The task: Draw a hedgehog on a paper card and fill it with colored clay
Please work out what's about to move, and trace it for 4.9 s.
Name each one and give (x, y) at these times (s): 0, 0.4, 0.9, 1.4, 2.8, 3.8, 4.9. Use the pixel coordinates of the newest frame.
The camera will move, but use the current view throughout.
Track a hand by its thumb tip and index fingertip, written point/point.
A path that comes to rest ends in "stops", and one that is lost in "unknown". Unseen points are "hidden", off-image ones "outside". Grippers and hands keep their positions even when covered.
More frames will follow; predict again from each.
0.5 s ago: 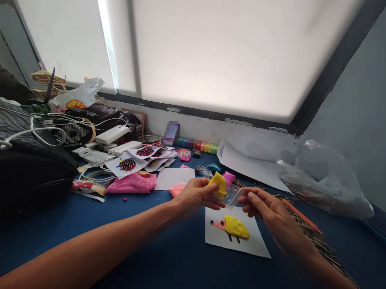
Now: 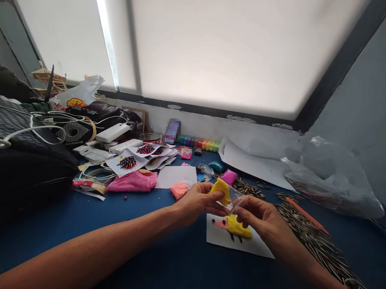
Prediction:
small plastic bag of yellow clay: (223, 192) (223, 192) (223, 197) (226, 199) (216, 188) (214, 184) (214, 184)
left hand: (230, 192)/(227, 196) (229, 192)/(229, 198) (234, 199)/(231, 201) (233, 194)/(232, 204) (224, 190)/(224, 183) (249, 201)/(244, 209) (244, 192)/(256, 219)
right hand: (233, 206)/(232, 214) (238, 201)/(239, 203) (237, 200)/(231, 199) (238, 201)/(237, 207) (244, 196)/(240, 199) (236, 204)/(236, 204) (237, 202)/(235, 194)

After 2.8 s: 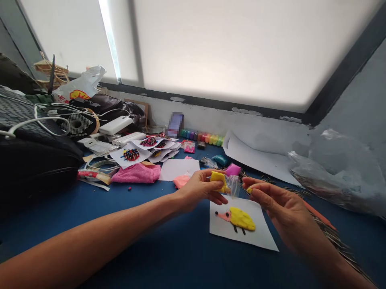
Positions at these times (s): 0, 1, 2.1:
left hand: (229, 183)/(229, 177) (255, 194)/(250, 203) (250, 185)/(262, 212)
right hand: (250, 189)/(245, 193) (242, 198)/(241, 198) (242, 195)/(239, 188)

